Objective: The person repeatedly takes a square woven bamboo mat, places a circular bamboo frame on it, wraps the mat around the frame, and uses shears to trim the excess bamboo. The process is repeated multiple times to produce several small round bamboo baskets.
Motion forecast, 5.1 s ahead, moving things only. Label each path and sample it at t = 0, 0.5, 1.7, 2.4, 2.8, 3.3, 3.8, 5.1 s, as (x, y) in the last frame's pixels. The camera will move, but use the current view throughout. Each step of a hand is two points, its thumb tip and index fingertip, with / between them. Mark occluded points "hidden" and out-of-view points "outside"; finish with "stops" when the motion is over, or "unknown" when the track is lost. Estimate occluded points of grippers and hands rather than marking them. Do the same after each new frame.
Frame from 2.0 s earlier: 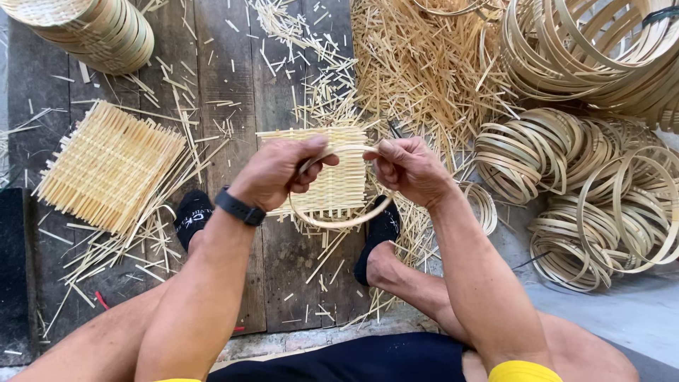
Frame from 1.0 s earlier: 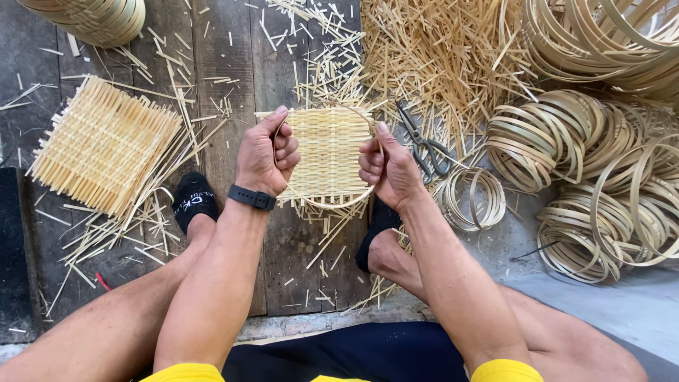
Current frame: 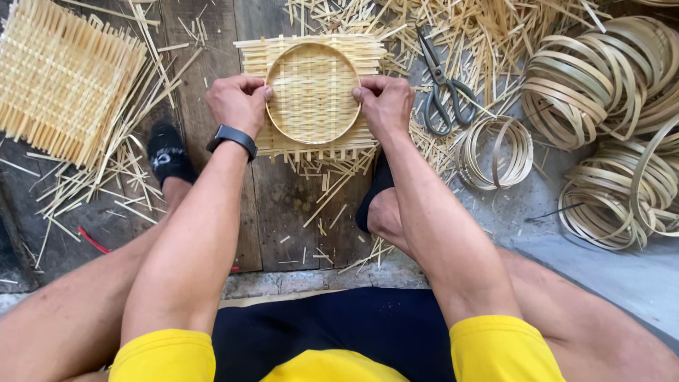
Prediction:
circular bamboo frame: (313, 93) (312, 98) (330, 92) (320, 100) (314, 97) (304, 109) (325, 68) (336, 88)
woven bamboo mat: (313, 98) (313, 98) (325, 79) (312, 83) (313, 89) (320, 111) (362, 28) (355, 57)
round wooden mold with block handle: hidden hidden hidden hidden hidden (303, 108) (326, 74) (337, 92)
metal shears: (442, 87) (442, 87) (442, 87) (442, 87) (442, 87) (431, 92) (420, 108) (393, 102)
left hand: (266, 90)/(262, 83) (266, 97)/(259, 87) (315, 54)/(317, 47) (309, 44)/(310, 54) (322, 79)/(316, 50) (304, 161)/(299, 146) (343, 102)/(336, 44) (362, 114)/(319, 56)
right hand: (359, 91)/(360, 84) (354, 90)/(355, 81) (305, 132)/(299, 75) (333, 46)/(346, 83) (437, 15)/(441, 46) (439, 124)/(454, 111) (417, 126)/(422, 118) (409, 103)/(426, 98)

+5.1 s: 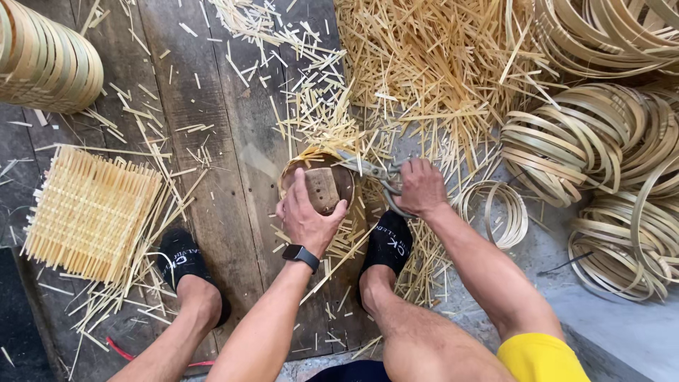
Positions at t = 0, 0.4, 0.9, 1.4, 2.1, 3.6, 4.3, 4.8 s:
circular bamboo frame: (317, 188) (321, 186) (324, 189) (324, 196) (322, 191) (318, 198) (335, 197) (332, 198)
round wooden mold with block handle: (318, 191) (322, 188) (327, 191) (327, 197) (324, 194) (318, 199) (332, 203) (331, 201)
metal shears: (382, 176) (382, 174) (369, 169) (368, 170) (378, 171) (377, 174) (422, 153) (422, 153)
left hand: (344, 205)/(299, 166) (338, 208)/(305, 167) (326, 217)/(324, 169) (347, 216)/(342, 181) (322, 223)/(333, 175) (331, 229)/(342, 193) (333, 169)/(328, 161) (296, 189)/(292, 188)
right hand: (393, 180)/(409, 174) (396, 177)/(408, 171) (390, 177)/(404, 164) (387, 181)/(398, 165) (390, 178)/(407, 163) (398, 173)/(404, 170) (357, 191)/(360, 189) (362, 206)/(371, 203)

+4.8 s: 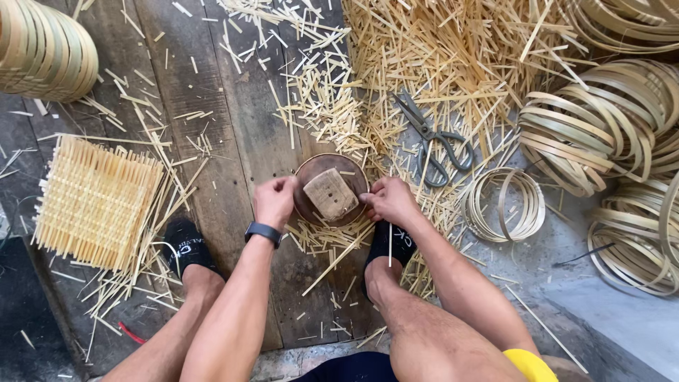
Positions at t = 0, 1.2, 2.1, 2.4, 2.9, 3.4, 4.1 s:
circular bamboo frame: (330, 190) (303, 178) (265, 184) (277, 215) outside hidden hidden
woven bamboo mat: hidden hidden (266, 183) (280, 215) outside outside hidden
round wooden mold with block handle: (330, 192) (315, 181) (351, 201) (366, 210) (345, 208) (296, 192) (301, 192)
woven bamboo mat: (98, 202) (98, 202) (98, 202) (98, 202) (98, 202) (98, 202) (98, 148)
left hand: (294, 179)/(290, 178) (291, 209)/(285, 190) (212, 165)/(236, 182) (246, 219)/(250, 224) (303, 177)/(311, 190) (180, 186)/(151, 173) (79, 190)/(84, 193)
right hand: (362, 197)/(372, 194) (350, 200)/(364, 173) (363, 218)/(358, 178) (376, 224)/(377, 194) (360, 220)/(356, 185) (326, 197)/(325, 193) (355, 193)/(346, 195)

